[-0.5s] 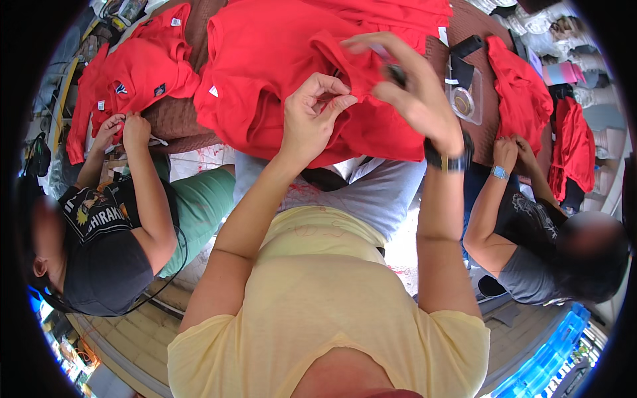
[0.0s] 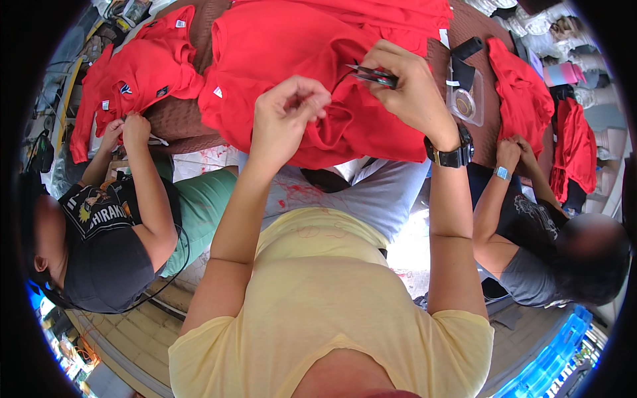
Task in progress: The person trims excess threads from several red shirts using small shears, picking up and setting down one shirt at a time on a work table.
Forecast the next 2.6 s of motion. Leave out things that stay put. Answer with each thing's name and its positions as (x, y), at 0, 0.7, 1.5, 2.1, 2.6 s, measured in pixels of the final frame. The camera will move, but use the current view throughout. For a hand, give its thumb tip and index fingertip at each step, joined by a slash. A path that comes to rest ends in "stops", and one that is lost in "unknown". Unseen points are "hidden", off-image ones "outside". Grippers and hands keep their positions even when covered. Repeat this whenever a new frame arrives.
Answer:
small black thread shears: (374, 77) (409, 109) (384, 129) (413, 113) (406, 114)
red shirt: (314, 78) (321, 83) (324, 83) (325, 86) (329, 80)
left hand: (326, 100)/(329, 98) (369, 111)/(363, 108) (377, 137)/(372, 133) (366, 134)/(366, 114) (349, 87)/(358, 68)
right hand: (374, 84)/(366, 71) (397, 107)/(400, 98) (392, 116)/(380, 143) (410, 107)/(396, 115) (377, 111)/(386, 96)

